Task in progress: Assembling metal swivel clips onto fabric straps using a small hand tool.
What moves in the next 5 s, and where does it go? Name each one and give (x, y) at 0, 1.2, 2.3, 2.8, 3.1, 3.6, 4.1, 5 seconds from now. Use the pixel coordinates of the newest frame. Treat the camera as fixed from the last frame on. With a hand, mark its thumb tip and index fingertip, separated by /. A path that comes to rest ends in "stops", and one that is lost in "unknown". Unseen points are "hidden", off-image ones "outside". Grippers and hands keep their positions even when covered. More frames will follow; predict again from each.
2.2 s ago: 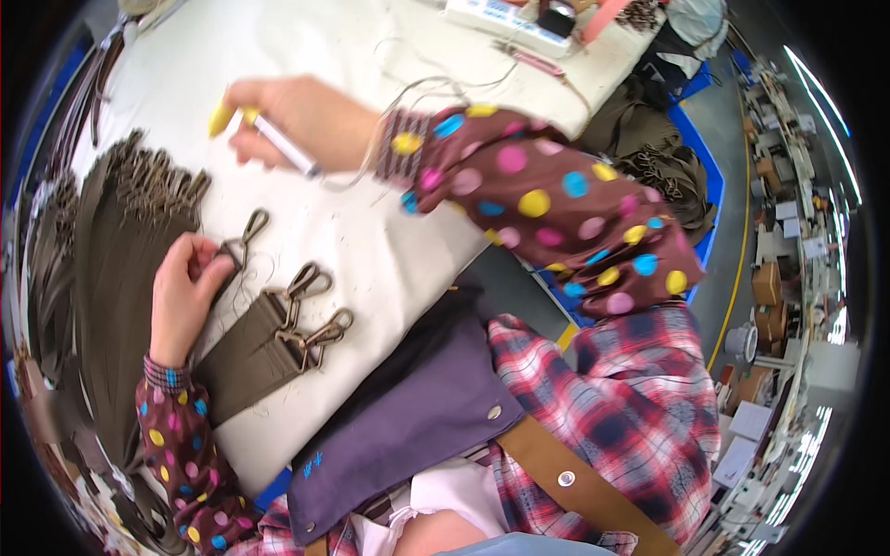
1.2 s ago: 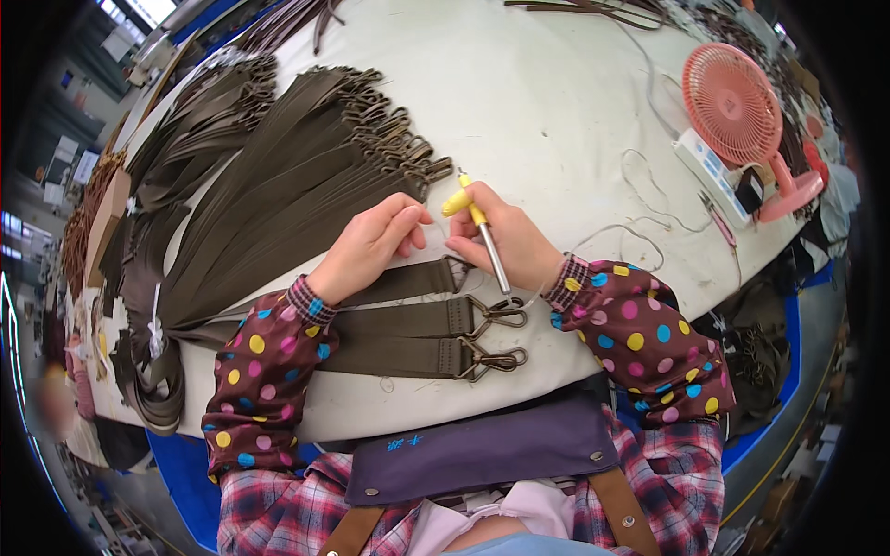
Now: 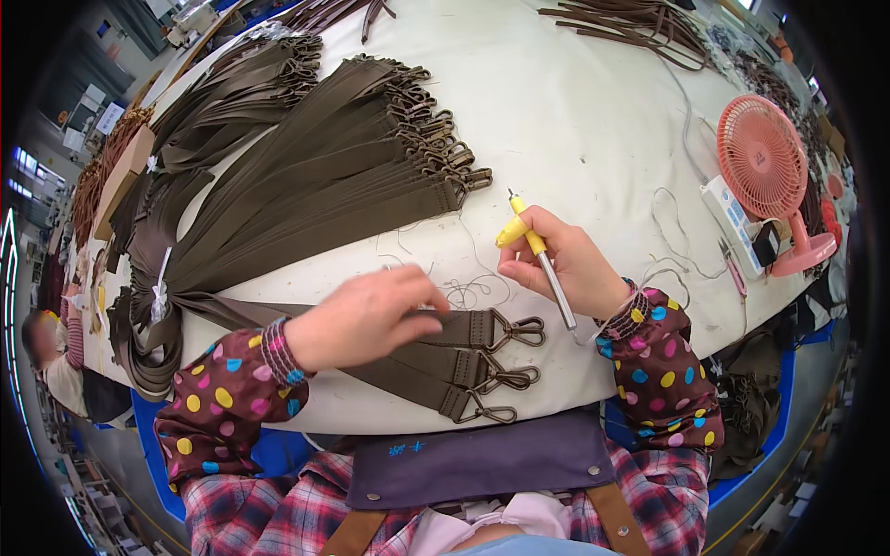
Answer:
yellow and silver corded heat pen: (542, 260) (515, 259) (525, 228) (531, 227) (526, 234) stops
olive strap with swivel clip: (435, 197) (449, 276) (451, 259) (452, 259) (453, 259) (453, 260) (450, 260) (443, 263)
left hand: (434, 328)/(437, 309) (432, 274)/(439, 253) (448, 266)/(433, 260) (444, 260)/(432, 252) (444, 257)/(432, 249) (440, 252)/(427, 248) (437, 269)/(427, 259) (416, 290)/(417, 274)
right hand: (502, 268)/(508, 241) (492, 269)/(491, 244) (469, 246)/(489, 247) (475, 238)/(495, 242) (467, 252)/(491, 249) (464, 253)/(488, 249) stops

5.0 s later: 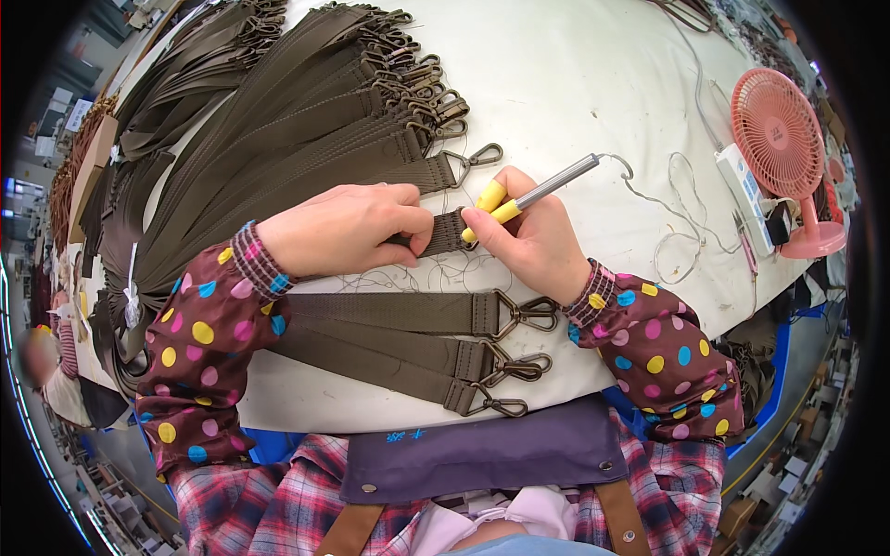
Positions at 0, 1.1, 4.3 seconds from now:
yellow and silver corded heat pen: (531, 196) (525, 204) (516, 183)
left hand: (410, 263)/(410, 245) (452, 234)/(448, 222) (427, 215)/(418, 209)
right hand: (464, 216)/(487, 215) (460, 222)/(485, 216) (456, 196)/(480, 193)

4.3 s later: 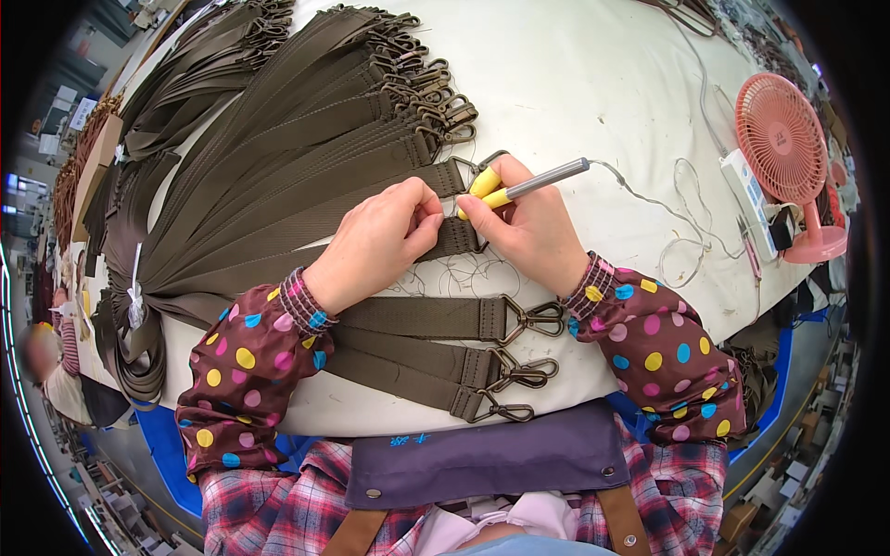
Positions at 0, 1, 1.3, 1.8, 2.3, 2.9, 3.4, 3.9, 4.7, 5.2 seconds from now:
yellow and silver corded heat pen: (523, 188) (534, 189) (529, 190) (541, 186) (579, 213) (542, 218) (536, 224) (531, 223) (545, 221) hidden
left hand: (434, 220)/(425, 213) (437, 210)/(430, 201) (438, 210)/(431, 201) (432, 218)/(418, 199) (422, 258)/(415, 242) (441, 258)/(434, 245) (442, 250)/(436, 242) (441, 249)/(433, 241) (460, 245)/(453, 237) (459, 242)/(452, 232)
right hand: (463, 201)/(487, 198) (468, 200)/(491, 197) (464, 202)/(488, 198) (472, 197)/(492, 196) (503, 210)/(523, 207) (477, 234)/(495, 227) (470, 240)/(494, 234) (469, 242)/(489, 231) (479, 237)/(503, 229) unknown

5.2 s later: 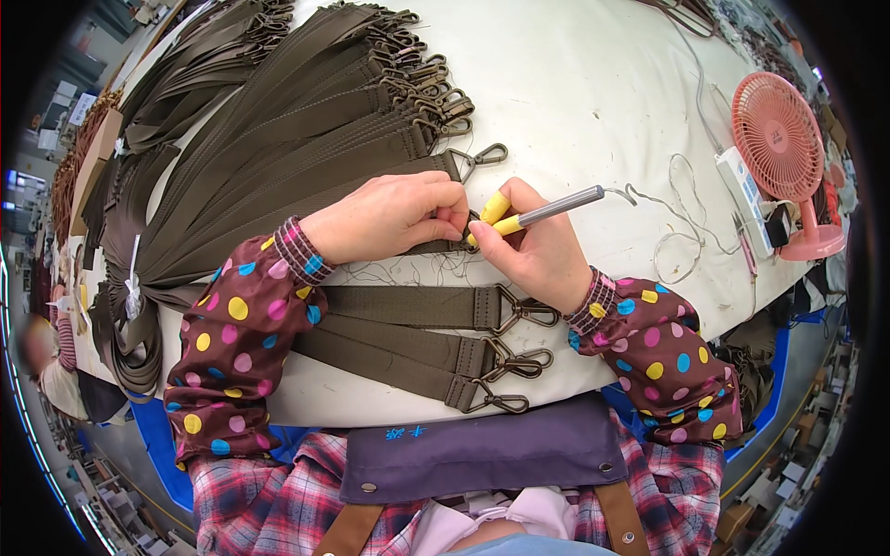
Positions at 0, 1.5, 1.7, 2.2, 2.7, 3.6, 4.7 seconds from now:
yellow and silver corded heat pen: hidden (560, 192) (555, 195) (535, 196) (541, 204) (552, 220) (585, 187)
olive strap with swivel clip: (448, 243) (451, 235) (452, 234) (452, 235) (450, 235) (437, 331) (437, 331)
olive strap with swivel clip: (434, 165) (434, 165) (434, 165) (434, 165) (434, 165) (434, 165) (444, 225)
left hand: (454, 234)/(447, 224) (465, 210)/(451, 199) (457, 206)/(442, 201) (455, 199)/(441, 197) (454, 199)/(442, 199) (433, 257)/(421, 224) (461, 240)/(457, 226)

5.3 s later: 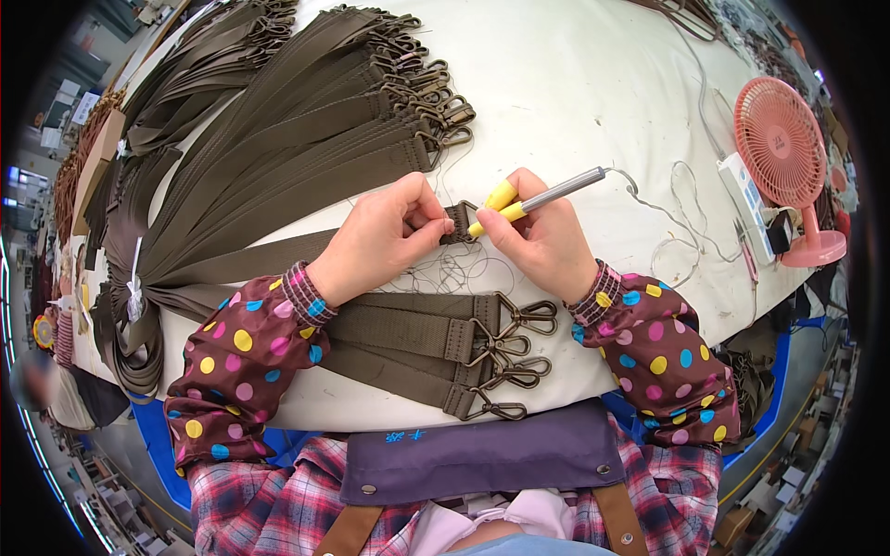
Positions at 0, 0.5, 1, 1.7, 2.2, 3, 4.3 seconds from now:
olive strap with swivel clip: (455, 224) (453, 224) (451, 224) (438, 236) (437, 235) (433, 235) (443, 226)
left hand: (445, 227)/(430, 219) (443, 227)/(431, 218) (430, 259)/(425, 246) (447, 230)/(445, 223) (451, 224)/(451, 219) (449, 223)/(449, 219) unknown
right hand: (480, 215)/(500, 210) (475, 217)/(499, 212) (479, 214)/(501, 207) (475, 216)/(494, 212) (469, 217)/(492, 214) (470, 216)/(493, 213) (472, 198)/(492, 193)

